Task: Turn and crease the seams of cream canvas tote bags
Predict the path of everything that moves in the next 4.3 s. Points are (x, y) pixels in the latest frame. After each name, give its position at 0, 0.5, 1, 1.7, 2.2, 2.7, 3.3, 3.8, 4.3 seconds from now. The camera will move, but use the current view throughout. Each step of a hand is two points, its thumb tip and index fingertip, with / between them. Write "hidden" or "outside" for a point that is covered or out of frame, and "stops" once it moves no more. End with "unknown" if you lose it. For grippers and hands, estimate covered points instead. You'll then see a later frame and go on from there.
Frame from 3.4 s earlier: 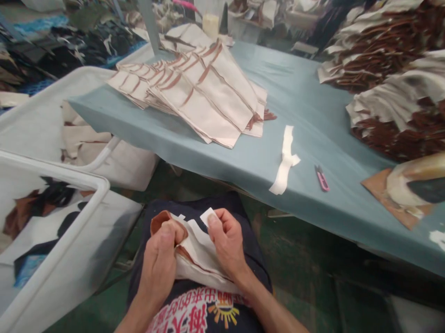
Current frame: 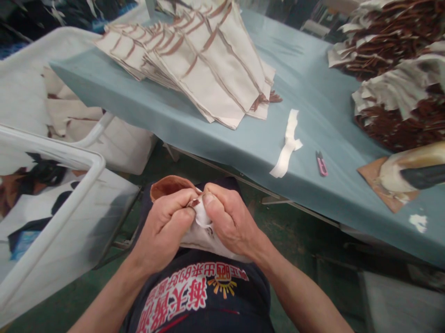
cream canvas bag with brown lining: (193, 220) (193, 217) (209, 225) (201, 220) (200, 215) (195, 217) (195, 234) (210, 215) (214, 228)
white fabric strip: (202, 216) (223, 243) (225, 281) (220, 282) (214, 276) (208, 276) (213, 277) (214, 282) (221, 292)
left hand: (192, 210)/(188, 228) (190, 222)/(199, 239) (202, 223)/(201, 244) (196, 222)/(200, 238) (188, 221)/(203, 227) unknown
right hand: (199, 196)/(215, 214) (195, 227)/(208, 218) (189, 251)/(192, 202) (211, 226)/(226, 230) (215, 226)/(222, 229) (211, 226)/(217, 228) (204, 236)/(212, 234) (219, 227)/(217, 238) (214, 249)/(220, 253)

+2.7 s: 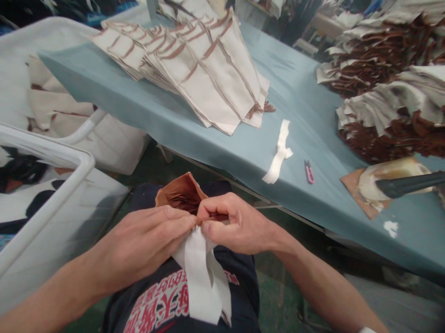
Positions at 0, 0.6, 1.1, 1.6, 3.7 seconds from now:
cream canvas bag with brown lining: (191, 222) (190, 239) (207, 221) (210, 233) (234, 218)
white fabric strip: (203, 282) (208, 282) (209, 287) (216, 298) (244, 276)
right hand: (207, 231)/(212, 233) (200, 241)/(207, 239) (215, 233)/(212, 243) (209, 254)/(215, 259) unknown

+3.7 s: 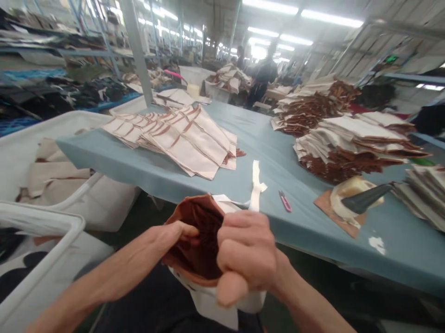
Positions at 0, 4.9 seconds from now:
left hand: (182, 225)/(195, 237) (106, 185)/(101, 189)

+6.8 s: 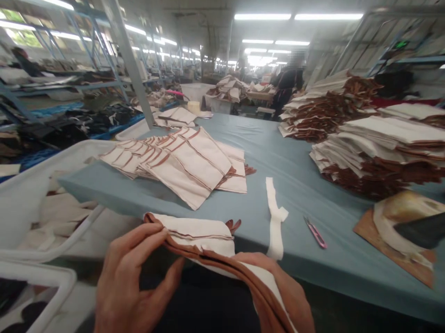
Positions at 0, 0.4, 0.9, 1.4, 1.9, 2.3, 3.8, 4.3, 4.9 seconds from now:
cream canvas bag with brown lining: (216, 254) outside outside outside outside outside outside outside (216, 320)
left hand: (171, 248)/(165, 236) (170, 317)/(175, 302) outside outside outside outside outside outside unknown
right hand: (244, 281)/(232, 265) outside/(209, 331) outside outside outside outside outside outside outside

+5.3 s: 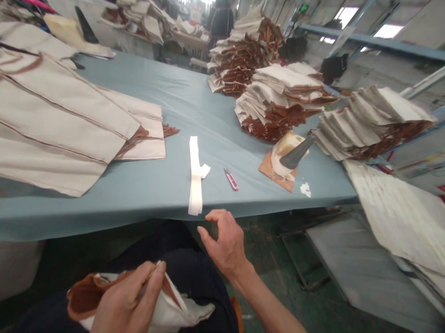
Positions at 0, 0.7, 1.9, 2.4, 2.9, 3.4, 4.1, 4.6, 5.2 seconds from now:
cream canvas bag with brown lining: (143, 301) (171, 269) (179, 272) (177, 274) (180, 257) (184, 242) (184, 241) (150, 282) outside
white fabric strip: (195, 175) (195, 175) (197, 174) (197, 169) (197, 151) (196, 137) (173, 93) (121, 149) hidden
left hand: (158, 277)/(162, 288) (176, 227)/(174, 242) (191, 215)/(195, 207) (189, 207)/(194, 198) (194, 196)/(194, 194) (190, 200)/(196, 188) (192, 198)/(197, 189) (149, 214)/(164, 211) outside
right hand: (202, 227)/(203, 223) (193, 212)/(193, 207) (201, 199)/(203, 202) (203, 177)/(205, 180) (203, 136)/(203, 138) (199, 106)/(197, 107) (165, 89)/(167, 92) unknown

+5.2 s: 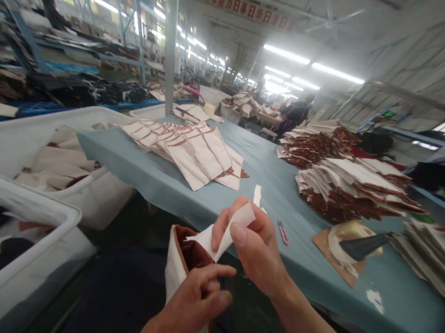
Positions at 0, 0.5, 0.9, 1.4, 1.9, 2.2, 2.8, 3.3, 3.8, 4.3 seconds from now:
cream canvas bag with brown lining: (186, 268) (191, 302) (178, 289) (187, 289) (186, 293) (172, 292) (171, 281) (172, 281) (165, 278) (165, 274)
white fabric strip: (219, 240) (209, 278) (198, 276) (195, 272) (192, 268) (202, 264) (189, 298) (198, 283) (191, 277) (188, 277)
left hand: (233, 292)/(232, 294) (206, 250)/(210, 257) (196, 249)/(192, 258) (201, 269)/(188, 310) (198, 273)/(194, 310) (164, 265)/(163, 303) (173, 290)/(171, 315) (173, 273)/(186, 281) (170, 265)/(182, 274) (172, 269)/(180, 277)
right hand: (226, 225)/(227, 236) (216, 294)/(222, 300) (205, 308)/(215, 316) (203, 262)/(201, 256) (188, 264)/(182, 266) (205, 247)/(202, 262) (184, 289)/(184, 304) (187, 272)/(184, 283) (182, 265)/(176, 274) (180, 262)/(174, 274)

